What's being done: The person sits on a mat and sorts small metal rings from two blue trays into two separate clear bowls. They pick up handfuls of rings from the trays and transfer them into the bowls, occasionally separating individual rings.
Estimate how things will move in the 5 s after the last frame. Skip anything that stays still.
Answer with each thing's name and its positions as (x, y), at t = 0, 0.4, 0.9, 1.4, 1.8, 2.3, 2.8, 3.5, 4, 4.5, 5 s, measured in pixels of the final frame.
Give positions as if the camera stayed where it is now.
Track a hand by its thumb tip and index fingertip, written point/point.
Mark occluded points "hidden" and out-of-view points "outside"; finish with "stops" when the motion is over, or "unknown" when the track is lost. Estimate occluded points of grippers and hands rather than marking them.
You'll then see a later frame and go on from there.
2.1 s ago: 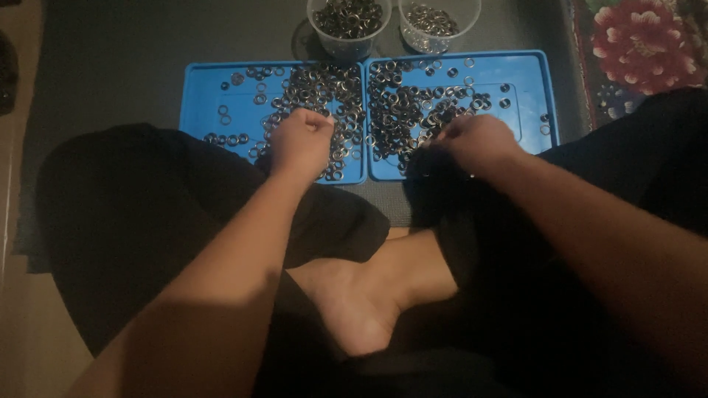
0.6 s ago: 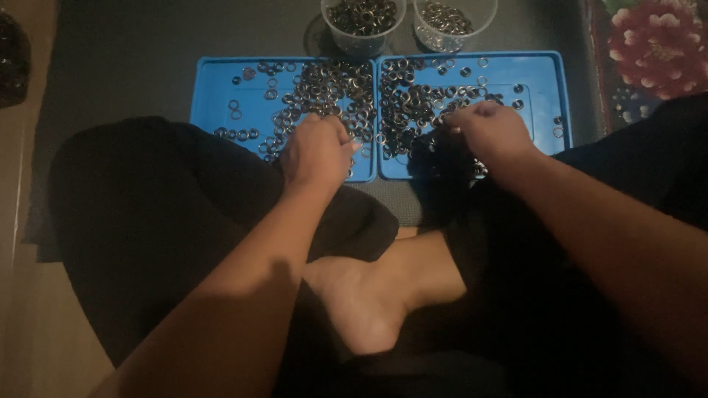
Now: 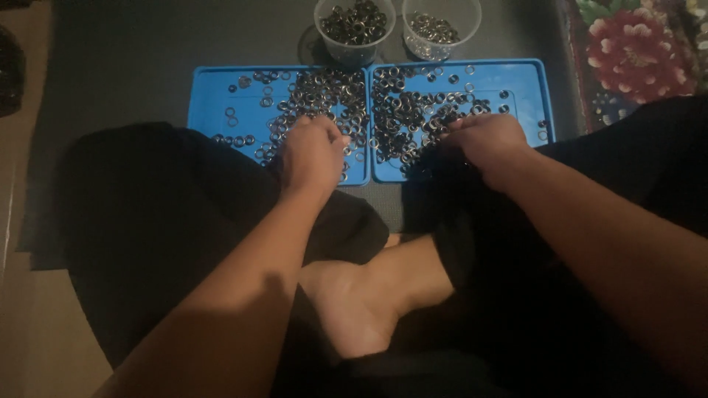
handful of dark metal rings: hidden hidden hidden hidden hidden hidden hidden hidden (324, 124) (315, 126) (343, 135)
left hand: (340, 140)/(336, 143) (333, 131)/(331, 130) (341, 153)/(339, 148) (335, 142)/(317, 141) (337, 143)/(323, 148) (357, 157)/(342, 145) (323, 135)/(321, 136) (354, 140)/(351, 132) (333, 119)/(325, 120) (329, 125)/(325, 124) (364, 145)/(354, 138)
right hand: (450, 136)/(451, 129) (460, 134)/(459, 132) (451, 134)/(459, 125) (436, 159)/(437, 147) (434, 163)/(427, 146) (444, 139)/(447, 134) (475, 119)/(458, 128) (450, 147)/(452, 138) (454, 134)/(458, 131) (455, 131)/(458, 124) (444, 144)/(439, 134)

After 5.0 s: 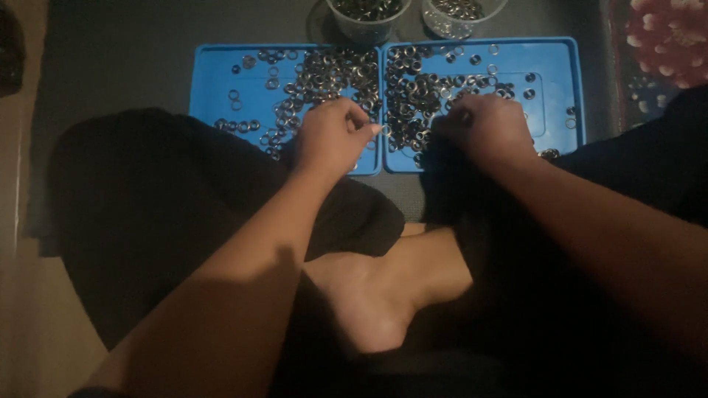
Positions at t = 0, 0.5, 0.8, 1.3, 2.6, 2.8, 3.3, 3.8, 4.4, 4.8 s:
handful of dark metal rings: (351, 124) (350, 123) (350, 122) (349, 121) (346, 121) (351, 125) (357, 53) outside hidden hidden
handful of silver metal rings: (466, 117) (465, 117) (434, 126) (437, 128) (441, 137) (441, 135) (444, 133) (441, 127) (398, 10) (384, 2)
left hand: (373, 134)/(362, 127) (388, 132)/(392, 115) (386, 131)/(384, 127) (357, 118)/(350, 119) (357, 125)/(353, 127) (366, 131)/(361, 129) (375, 58)/(376, 56) (344, 23)/(340, 1) (335, 103)/(331, 106) (338, 111)/(336, 114)
right hand: (455, 133)/(450, 122) (451, 128)/(456, 113) (430, 143)/(425, 127) (444, 136)/(432, 127) (447, 140)/(433, 134) (454, 134)/(436, 131) (441, 130)/(438, 129) (441, 130)/(437, 121) (385, 21)/(385, 16) (376, 12)/outside

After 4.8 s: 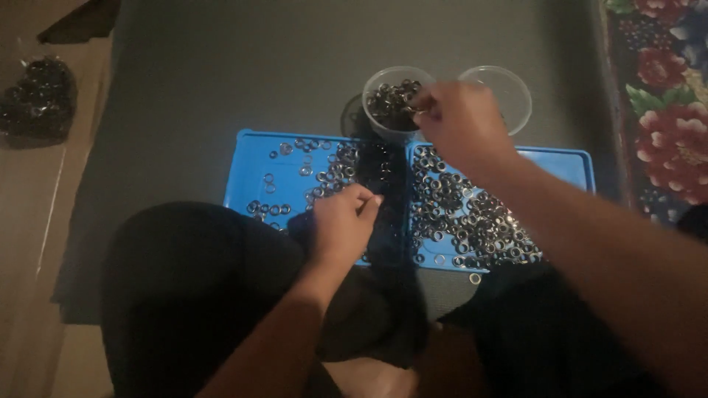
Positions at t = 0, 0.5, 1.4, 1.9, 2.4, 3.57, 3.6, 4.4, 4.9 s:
handful of silver metal rings: (427, 109) (491, 122) hidden hidden hidden hidden hidden hidden hidden
left hand: (375, 205)/(372, 205) (372, 209)/(364, 190) (346, 195)/(340, 188) (324, 174)/(262, 190) (315, 174)/(256, 194) (383, 175)/(320, 151) (374, 166)/(310, 148) (413, 192)/(371, 143) (347, 176)/(350, 171)
right hand: (422, 125)/(421, 111) (496, 223)/(494, 206) (501, 230)/(496, 210) (490, 231)/(497, 214) (494, 229)/(496, 214) (497, 224)/(499, 212) (497, 223)/(499, 213) (498, 221)/(500, 211) (515, 223)/(510, 208)

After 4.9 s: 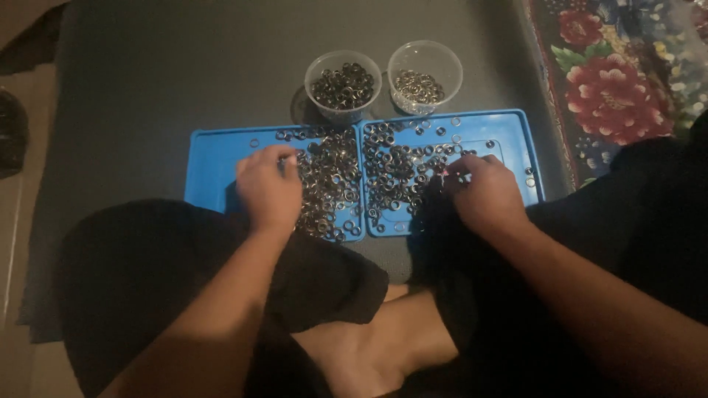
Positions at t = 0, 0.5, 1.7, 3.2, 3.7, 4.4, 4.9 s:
handful of dark metal rings: hidden hidden hidden hidden (308, 175) (291, 173) (313, 182)
handful of silver metal rings: hidden hidden hidden (470, 174) (446, 184) (457, 180) (451, 181)
left hand: (292, 161)/(294, 156) (324, 191)/(313, 186) (324, 185)/(317, 184) (325, 196)/(316, 184) (326, 178)/(313, 178) (304, 169)/(305, 176) (321, 182)/(317, 185)
right hand: (455, 184)/(451, 171) (452, 197)/(445, 185) (452, 194)/(451, 183) (471, 195)/(462, 173) (434, 193)/(434, 183) (452, 175)/(464, 177) (440, 190)/(445, 178)

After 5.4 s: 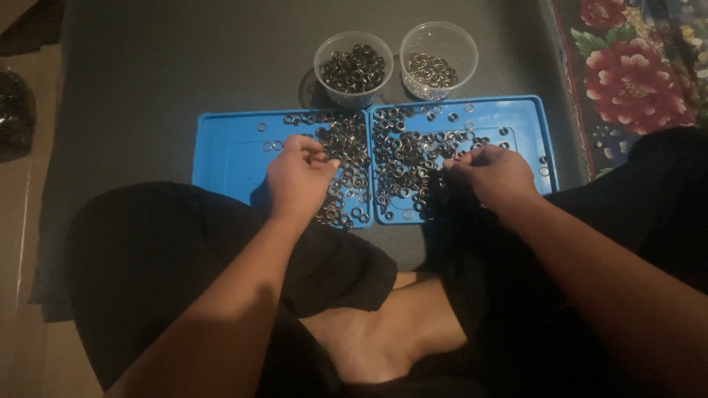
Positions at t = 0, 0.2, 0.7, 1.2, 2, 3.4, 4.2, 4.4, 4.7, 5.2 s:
handful of dark metal rings: (315, 158) (317, 157) (318, 159) (331, 160) (318, 165) (318, 170) (308, 164) (325, 168) (330, 173) (318, 166)
handful of silver metal rings: (467, 164) (466, 163) (462, 165) (470, 163) (457, 179) (445, 189) (462, 176) (457, 177) (448, 179) (449, 178)
left hand: (333, 165)/(317, 153) (340, 166)/(326, 152) (342, 166)/(326, 159) (352, 151)/(344, 156) (334, 170)/(323, 158) (335, 172)/(323, 168) (316, 165)/(313, 155) (337, 170)/(331, 165) (346, 176)/(333, 171) (323, 163)/(323, 156)
right hand: (452, 171)/(459, 164) (453, 171)/(457, 166) (451, 171)/(459, 159) (456, 165)/(463, 157) (447, 190)/(453, 182) (441, 197)/(444, 188) (449, 164)/(457, 163) (445, 163)/(452, 166) (439, 187)/(444, 177) (446, 194)/(445, 183)

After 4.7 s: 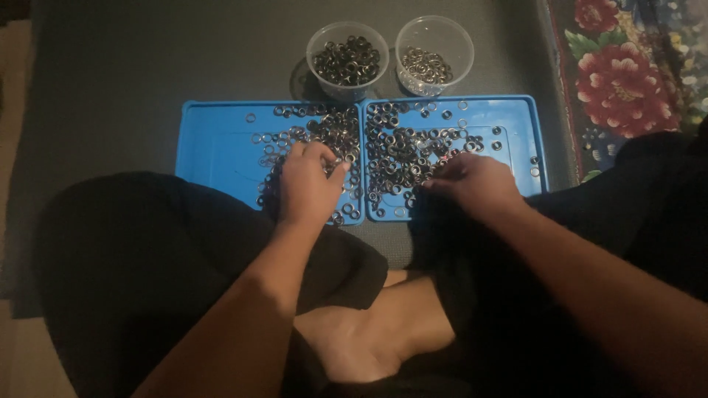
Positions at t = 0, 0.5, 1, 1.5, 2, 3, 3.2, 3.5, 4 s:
handful of dark metal rings: (329, 166) (317, 158) (317, 159) (334, 175) (321, 163) (326, 166) (329, 170) (324, 161) (309, 153)
handful of silver metal rings: (447, 175) (448, 175) (467, 161) (465, 164) (465, 162) (484, 154) (479, 154) (471, 159) (480, 162)
left hand: (344, 169)/(331, 164) (323, 154)/(322, 148) (344, 152)/(331, 155) (347, 181)/(342, 180) (333, 157)/(326, 161) (333, 169)/(329, 164) (340, 173)/(334, 171) (339, 161)/(326, 157) (322, 145)/(316, 149)
right hand: (438, 183)/(443, 173) (444, 190)/(444, 179) (464, 160)/(469, 153) (458, 173)/(461, 167) (459, 170)/(460, 160) (466, 155)/(474, 151) (462, 157)/(470, 149) (459, 154)/(468, 152) (471, 147)/(470, 146)

